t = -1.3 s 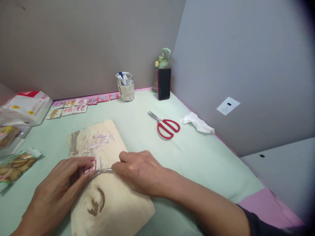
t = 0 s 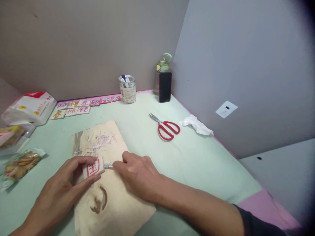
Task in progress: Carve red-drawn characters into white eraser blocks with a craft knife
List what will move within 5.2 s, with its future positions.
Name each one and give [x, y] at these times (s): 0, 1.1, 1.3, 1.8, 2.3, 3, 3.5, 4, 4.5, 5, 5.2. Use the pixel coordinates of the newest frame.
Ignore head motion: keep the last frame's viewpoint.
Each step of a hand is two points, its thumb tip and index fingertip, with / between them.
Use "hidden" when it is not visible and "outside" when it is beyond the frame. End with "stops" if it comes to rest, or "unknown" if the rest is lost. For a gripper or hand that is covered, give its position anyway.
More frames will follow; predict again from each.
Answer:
white eraser block with red character: [93, 168] [94, 168] [94, 168] [99, 173] [101, 178] [97, 175] [102, 179] [103, 177] [106, 177] [106, 179] [107, 176]
silver craft knife: [111, 167] [111, 164] [111, 163] [121, 146] [119, 154] [118, 162] [116, 168] [117, 168] [113, 168] [112, 166] [114, 172]
left hand: [95, 170]/[91, 162] [96, 170]/[91, 162] [96, 169]/[91, 163] [102, 175]/[94, 168] [111, 175]/[109, 173] [94, 168]/[98, 175] [108, 179]/[105, 180] [102, 183]/[102, 173] [108, 181]/[107, 173] [109, 181]/[106, 176] [112, 182]/[106, 173]
right hand: [123, 170]/[117, 171] [123, 168]/[116, 170] [124, 167]/[116, 169] [130, 154]/[124, 154] [125, 158]/[118, 158] [116, 175]/[108, 169] [111, 182]/[106, 178] [113, 184]/[112, 178] [108, 176]/[113, 183] [99, 179]/[110, 183] [99, 190]/[104, 184]

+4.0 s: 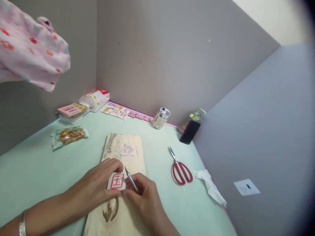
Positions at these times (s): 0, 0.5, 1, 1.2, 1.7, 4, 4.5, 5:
white eraser block with red character: [117, 182] [120, 184] [121, 186] [121, 184] [122, 191] [128, 183] [128, 183] [125, 184]
silver craft knife: [132, 182] [133, 180] [137, 179] [137, 186] [163, 172] [151, 170] [147, 173] [141, 176]
thin white eraser offcut: hidden hidden hidden hidden [157, 173] [140, 173] [139, 173] [136, 177]
left hand: [114, 188]/[118, 178] [120, 189]/[123, 181] [123, 190]/[123, 183] [124, 193]/[122, 180] [123, 202]/[122, 188] unknown
right hand: [123, 194]/[124, 188] [128, 186]/[128, 194] [126, 184]/[129, 193] [124, 194]/[124, 191] [156, 165]/[155, 177] [144, 172]/[142, 170] [144, 177]/[140, 177] [139, 180]/[135, 181]

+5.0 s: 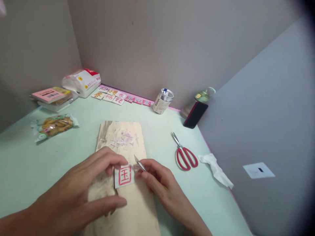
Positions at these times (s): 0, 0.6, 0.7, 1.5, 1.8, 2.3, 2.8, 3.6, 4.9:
white eraser block with red character: [124, 176] [119, 180] [119, 180] [114, 174] stops
silver craft knife: [142, 167] [149, 165] [147, 173] [142, 157] [137, 173] [132, 177] [132, 176] [133, 176] [132, 172]
thin white eraser offcut: [136, 168] hidden hidden hidden [146, 150] stops
left hand: [120, 191]/[121, 162] [114, 183]/[124, 168] [115, 184]/[124, 170] [113, 180]/[117, 166] [113, 180]/[119, 164] [114, 177]/[120, 165] stops
right hand: [139, 171]/[135, 172] [148, 169]/[142, 168] [148, 174]/[139, 171] [134, 152]/[137, 154] [141, 177]/[132, 175] [143, 182]/[131, 178] [144, 184]/[132, 175] [144, 181]/[132, 175] [143, 175]/[132, 171]

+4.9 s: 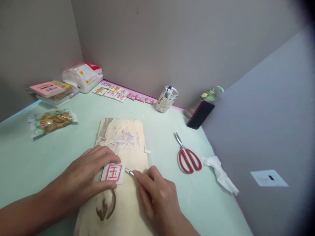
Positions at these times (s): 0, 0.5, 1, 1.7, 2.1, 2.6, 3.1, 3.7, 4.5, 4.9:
silver craft knife: [131, 174] [132, 171] [140, 166] [132, 178] [142, 169] [142, 179] [150, 173] [157, 173] [133, 178] [132, 177]
right hand: [143, 178]/[132, 172] [143, 175]/[132, 171] [146, 170]/[136, 166] [143, 183]/[132, 180] [153, 175]/[142, 170] [154, 179]/[143, 179] [162, 175]/[149, 175] [163, 177]/[153, 180] [144, 182]/[134, 180] [145, 181]/[134, 177]

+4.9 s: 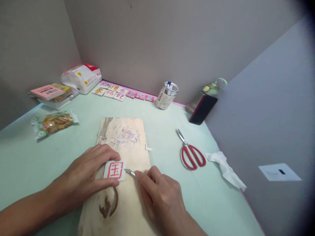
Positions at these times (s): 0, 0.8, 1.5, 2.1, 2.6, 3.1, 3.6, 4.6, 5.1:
white eraser block with red character: [115, 170] [115, 169] [116, 168] [116, 168] [116, 168] [116, 168] [116, 168] [116, 170] [121, 180]
silver craft knife: [133, 174] [134, 172] [133, 171] [133, 170] [133, 169] [133, 168] [133, 167] [141, 153] [139, 168]
left hand: [115, 176]/[117, 162] [117, 175]/[117, 162] [117, 175]/[117, 161] [117, 173]/[118, 160] [119, 173]/[118, 161] [119, 174]/[118, 161] [118, 174]/[117, 161] [119, 175]/[119, 163] [122, 185]/[124, 173]
right hand: [146, 178]/[135, 175] [146, 175]/[136, 177] [148, 177]/[136, 169] [147, 174]/[136, 169] [146, 172]/[135, 171] [146, 172]/[135, 172] [146, 171]/[136, 171] [148, 158]/[142, 158] [129, 177]/[129, 177]

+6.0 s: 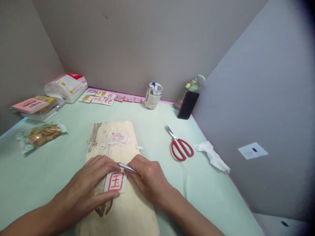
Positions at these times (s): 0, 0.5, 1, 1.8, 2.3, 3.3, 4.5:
white eraser block with red character: [115, 182] [115, 183] [111, 169] [109, 167] [108, 163] [109, 160] [109, 158]
silver craft knife: [129, 168] [150, 149] [135, 158] [132, 165] [130, 165] [129, 164] [126, 164]
left hand: [116, 187]/[119, 172] [117, 188]/[118, 172] [112, 175]/[119, 165] [112, 174]/[112, 158] [113, 171]/[109, 151] [109, 167]/[108, 151] [111, 165]/[109, 152]
right hand: [127, 171]/[127, 177] [143, 153]/[140, 155] [140, 162]/[132, 159] [138, 168]/[132, 171] [136, 167]/[130, 168] [135, 166]/[130, 168] [138, 168]/[131, 175]

